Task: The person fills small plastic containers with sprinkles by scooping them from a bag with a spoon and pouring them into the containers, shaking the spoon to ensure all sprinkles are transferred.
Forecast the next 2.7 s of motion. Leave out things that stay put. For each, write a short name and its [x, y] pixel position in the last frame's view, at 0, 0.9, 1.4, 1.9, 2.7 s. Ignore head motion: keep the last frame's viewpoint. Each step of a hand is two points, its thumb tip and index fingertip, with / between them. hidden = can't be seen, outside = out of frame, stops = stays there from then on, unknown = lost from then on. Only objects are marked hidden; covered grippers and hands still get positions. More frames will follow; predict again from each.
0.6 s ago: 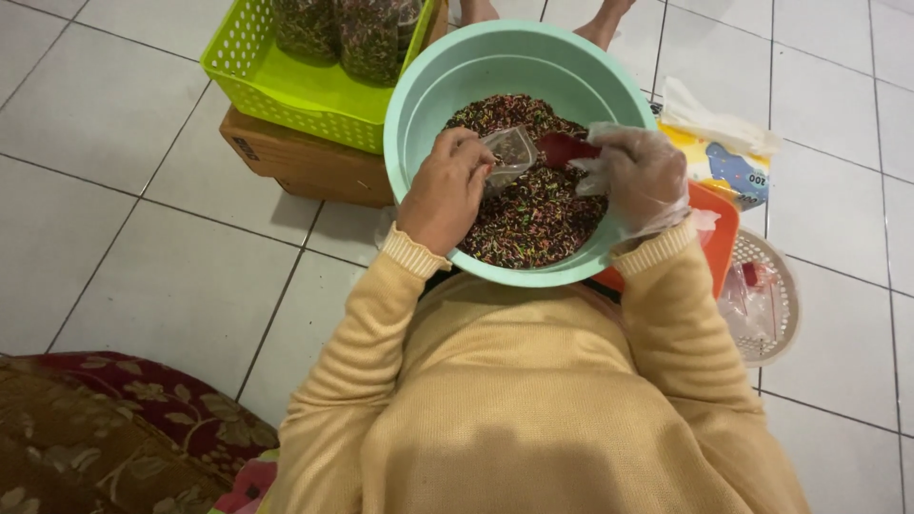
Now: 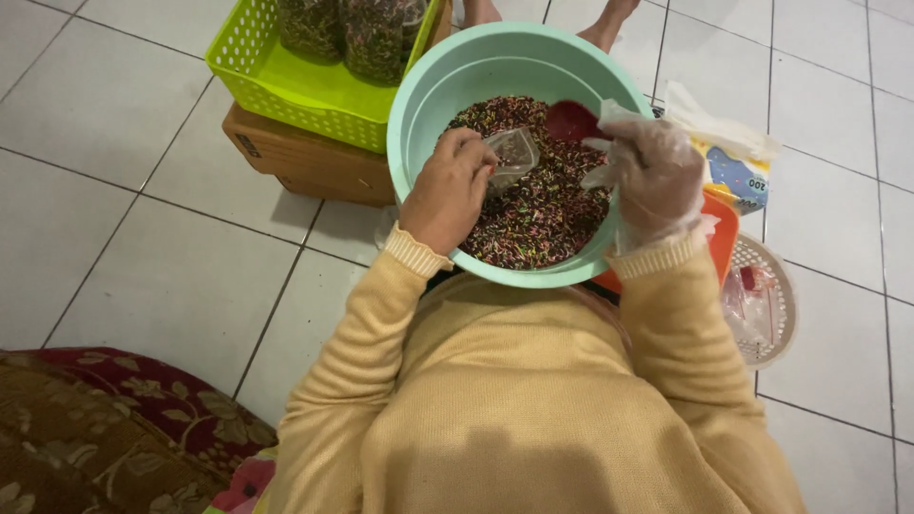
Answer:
red plastic spoon: [576, 124] [563, 121] [565, 151] [560, 134] [565, 230]
left hand: [488, 168]/[493, 165] [488, 167]/[490, 150] [485, 169]/[487, 140] stops
right hand: [618, 138]/[600, 136] [611, 138]/[596, 124] [603, 154]/[583, 139] [608, 144]/[581, 139] [587, 235]/[584, 231]

